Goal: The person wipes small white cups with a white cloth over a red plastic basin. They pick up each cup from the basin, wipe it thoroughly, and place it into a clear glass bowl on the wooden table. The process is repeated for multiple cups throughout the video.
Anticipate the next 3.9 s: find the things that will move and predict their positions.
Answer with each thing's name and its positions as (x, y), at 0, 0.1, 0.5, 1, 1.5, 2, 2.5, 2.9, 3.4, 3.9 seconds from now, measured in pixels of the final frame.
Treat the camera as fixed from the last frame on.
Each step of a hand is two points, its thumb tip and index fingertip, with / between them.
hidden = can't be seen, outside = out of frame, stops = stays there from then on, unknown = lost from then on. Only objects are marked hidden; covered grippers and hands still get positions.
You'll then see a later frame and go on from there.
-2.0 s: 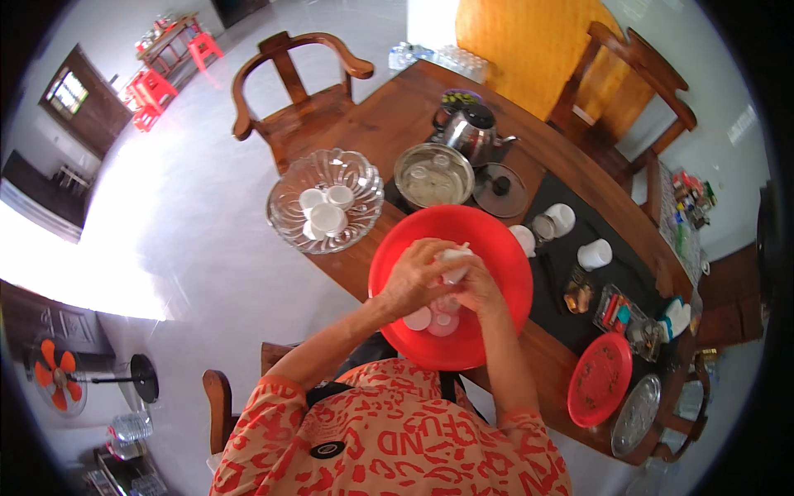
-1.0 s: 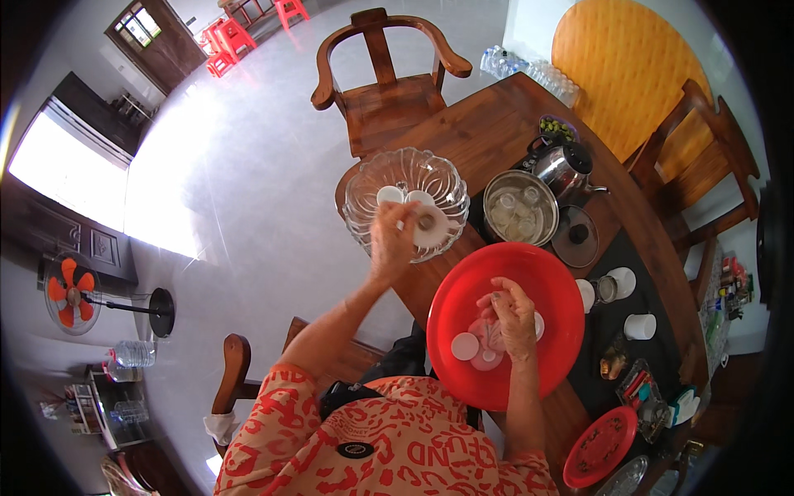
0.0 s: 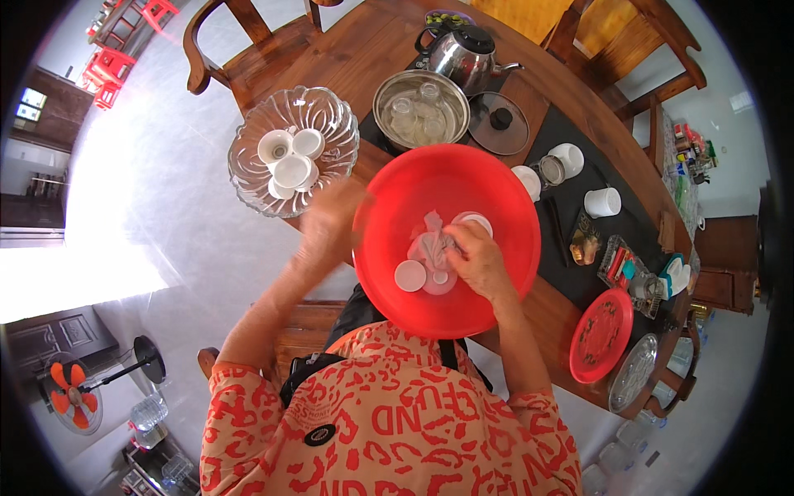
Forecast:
small white teacup: (411, 275) (411, 275) (409, 249) (426, 210) (435, 216) (426, 216) (418, 202) (428, 212) (414, 214) (412, 213)
white cloth: (433, 244) (428, 240) (429, 202) (419, 228) (445, 193) (433, 191) (416, 217) (444, 186) (433, 219) (419, 221)
left hand: (368, 222)/(368, 205) (408, 281)/(404, 259) (406, 268)/(403, 258) (419, 217)/(425, 213) (423, 218)/(429, 216) (408, 212)/(419, 212) (411, 205)/(417, 202) (410, 205)/(420, 205) (406, 194)/(422, 204) (398, 189)/(421, 203)
right hand: (452, 248)/(450, 230) (436, 257)/(432, 240) (437, 205)/(437, 191) (424, 246)/(428, 221) (452, 208)/(453, 186) (444, 207)/(445, 183) (422, 229)/(420, 209) (449, 192)/(451, 175) (432, 230)/(428, 208) (420, 241)/(407, 223)

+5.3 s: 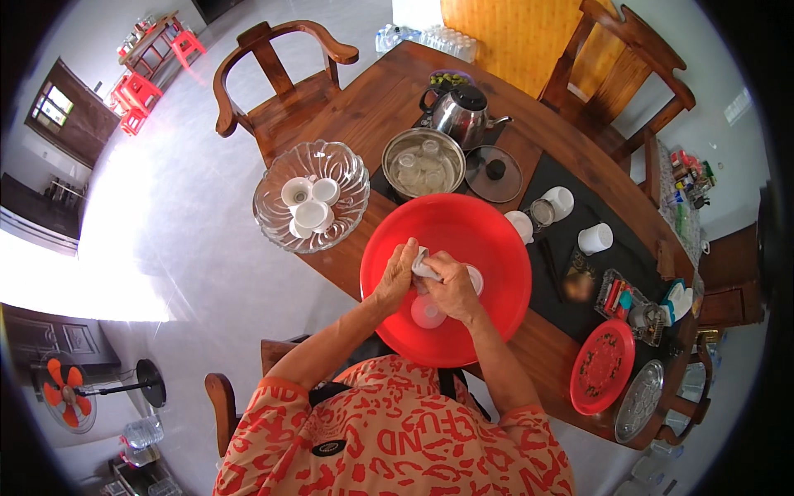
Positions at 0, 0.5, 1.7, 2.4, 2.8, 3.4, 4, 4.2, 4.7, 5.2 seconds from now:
small white teacup: (419, 260) (422, 265) (421, 248) (431, 237) (427, 248) (428, 236) (448, 253) (439, 254) (315, 192) (329, 191)
white cloth: (426, 267) (427, 267) (432, 249) (440, 260) (438, 250) (439, 260) (406, 260) stops
left hand: (410, 239)/(424, 257) (414, 245)/(421, 251) (424, 239)/(438, 241) (419, 222)/(429, 228) (424, 242)/(436, 227) (429, 244)/(431, 217) (444, 264)/(448, 237) (429, 254)/(419, 239) (324, 190)/(311, 192) (325, 186)/(308, 185)
right hand: (422, 284)/(415, 262) (423, 279)/(412, 267) (443, 256)/(429, 230) (437, 264)/(427, 252) (445, 261)/(447, 236) (432, 280)/(426, 260) (454, 258)/(454, 245) (453, 251)/(450, 243) (421, 228)/(418, 216) (467, 233)/(462, 225)

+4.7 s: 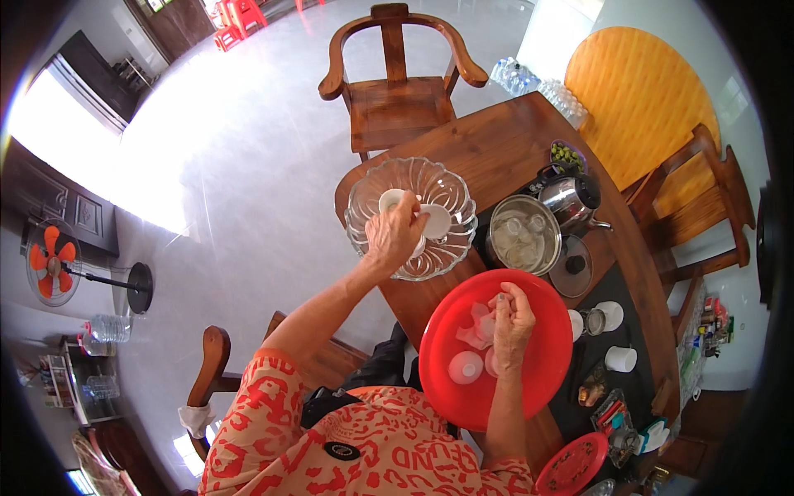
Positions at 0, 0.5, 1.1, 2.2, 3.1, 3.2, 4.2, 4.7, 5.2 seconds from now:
white ceramic lid: (465, 367) (465, 367) hidden (479, 315) (495, 307) (494, 304) (480, 300) (486, 323) (477, 296)
white cloth: (478, 326) (478, 326) (484, 325) (518, 334) (527, 318) (524, 317) (499, 334) (520, 317) (502, 335)
left hand: (427, 217)/(413, 212) (425, 209)/(407, 199) (461, 376)/(477, 357) (488, 292)/(491, 297) (492, 302)/(501, 300) (491, 301)/(500, 298) (475, 299)/(484, 299) (487, 307)/(496, 308) (473, 293)/(478, 290)
right hand: (501, 297)/(503, 284) (532, 315)/(531, 305) (482, 334)/(483, 319) (496, 336)/(505, 321) (515, 317)/(519, 300) (510, 320)/(518, 302) (483, 337)/(486, 322) (509, 313)/(509, 298) (489, 332)/(496, 316)

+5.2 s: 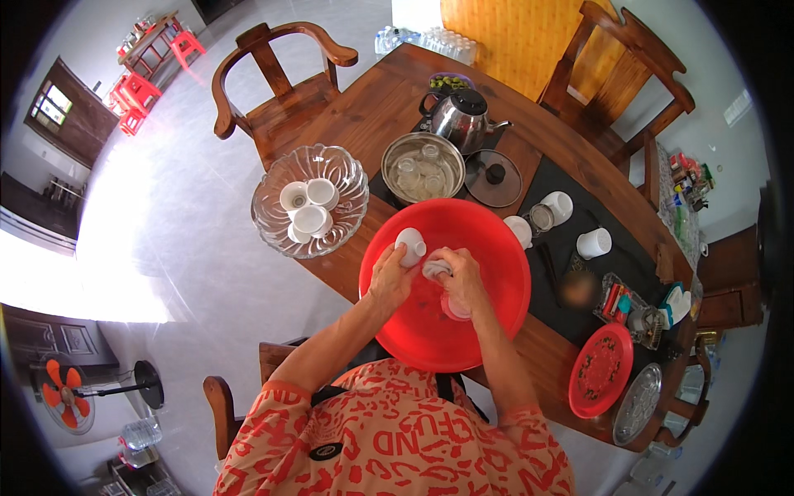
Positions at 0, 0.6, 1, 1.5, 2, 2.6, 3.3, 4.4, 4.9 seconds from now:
white ceramic lid: (411, 246) (426, 250) (429, 244) (419, 259) (413, 263) (423, 259) (414, 261) (432, 248) (452, 266)
white cloth: (435, 268) (460, 248) (437, 261) (434, 249) (431, 256) (426, 266) (438, 265) (436, 267) (431, 297)
left hand: (403, 244)/(409, 239) (408, 240)/(423, 235) (409, 240)/(432, 244) (403, 243)/(430, 248) (392, 244)/(423, 251) (404, 243)/(434, 252) (400, 239)/(424, 250) (428, 248)/(430, 236) (450, 270)/(455, 253)
right hand: (436, 273)/(434, 256) (453, 255)/(456, 239) (430, 264)/(432, 249) (428, 260)/(429, 242) (435, 265)/(433, 246) (423, 284)/(422, 267) (440, 278)/(439, 256) (435, 290)/(433, 270) (466, 267)/(465, 259)

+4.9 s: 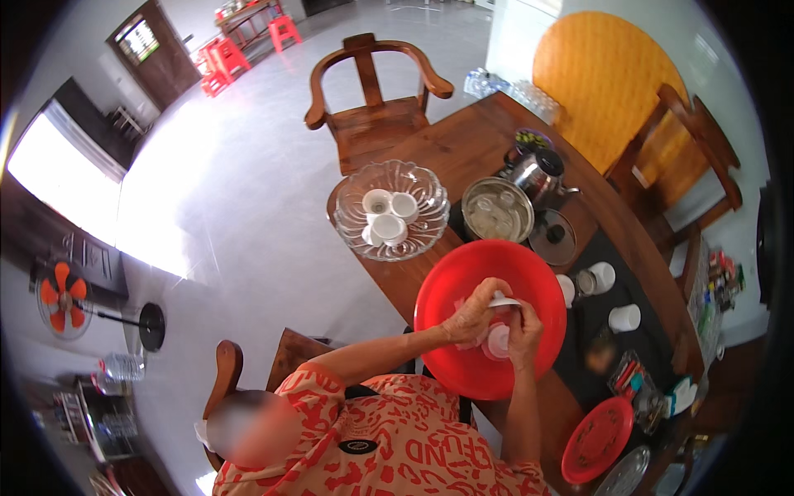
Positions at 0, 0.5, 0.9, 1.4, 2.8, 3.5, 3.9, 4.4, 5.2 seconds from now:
white ceramic lid: (504, 301) (486, 294) (374, 201) (380, 204) (379, 198) stops
white flared gaiwan cup: (499, 341) (499, 341) (499, 341) (499, 341) (474, 277) (487, 291) (494, 291) (494, 296) (490, 281)
white cloth: (469, 329) (469, 329) (469, 329) (469, 329) (458, 335) (500, 283) (510, 281) (510, 279) (496, 287)
left hand: (497, 306)/(507, 291) (475, 289)/(479, 285) (369, 206)/(366, 199) (374, 205)/(362, 195) (472, 280)/(479, 275) (492, 305)/(500, 292) (491, 305)/(501, 291) (487, 309)/(499, 295) (485, 283)/(498, 284)
right hand: (512, 307)/(512, 300) (505, 298)/(498, 307) (501, 294)/(493, 298) (514, 295)/(508, 297) (465, 353)/(462, 333) (494, 299)/(502, 280) (512, 287)/(512, 274) (516, 284)/(513, 274) (486, 306)/(492, 282)

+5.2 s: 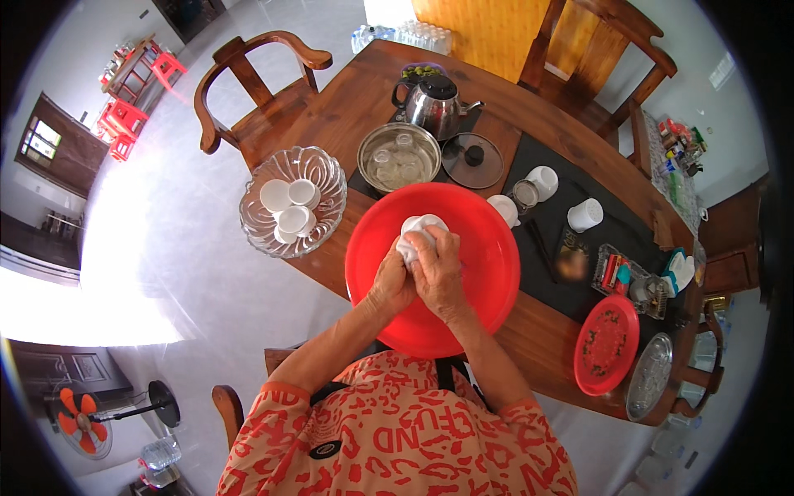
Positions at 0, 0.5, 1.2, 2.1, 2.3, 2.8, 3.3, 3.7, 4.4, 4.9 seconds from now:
white flared gaiwan cup: (413, 233) (425, 246) (404, 243) (422, 265) (414, 251) (402, 260) stops
white cloth: (419, 238) (452, 229) (431, 275) (453, 256) (437, 268) (443, 242) (414, 256) (407, 258) (439, 238) (416, 240)
left hand: (410, 237)/(426, 232) (412, 242)/(427, 233) (398, 241)/(404, 236) (406, 254)/(419, 244) (399, 240)/(415, 238) (385, 235)/(404, 241) (393, 236)/(415, 240) (392, 237)/(414, 245) (393, 240)/(406, 246) (390, 233)/(413, 238)
right hand: (418, 260)/(411, 235) (452, 242)/(450, 221) (439, 278)/(433, 262) (452, 261)/(440, 246) (431, 271)/(427, 257) (447, 263)/(449, 241) (418, 269)/(411, 249) (407, 268)/(403, 252) (437, 247)/(446, 232) (419, 265)/(417, 238)

